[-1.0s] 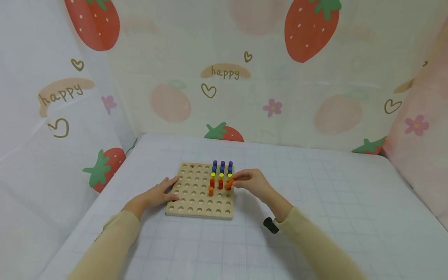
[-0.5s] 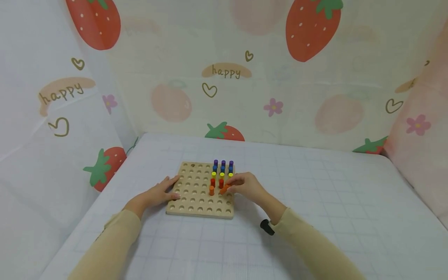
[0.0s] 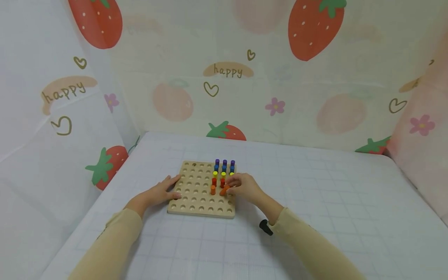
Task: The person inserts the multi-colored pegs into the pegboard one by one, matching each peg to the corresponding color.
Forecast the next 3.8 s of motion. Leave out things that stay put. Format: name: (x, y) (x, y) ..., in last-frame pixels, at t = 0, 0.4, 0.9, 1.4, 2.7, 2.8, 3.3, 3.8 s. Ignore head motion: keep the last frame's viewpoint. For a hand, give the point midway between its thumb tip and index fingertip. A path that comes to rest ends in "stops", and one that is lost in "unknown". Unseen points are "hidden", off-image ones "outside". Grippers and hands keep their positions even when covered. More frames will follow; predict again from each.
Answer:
right hand: (223, 184) (220, 185) (231, 174) (237, 172) (236, 175) stops

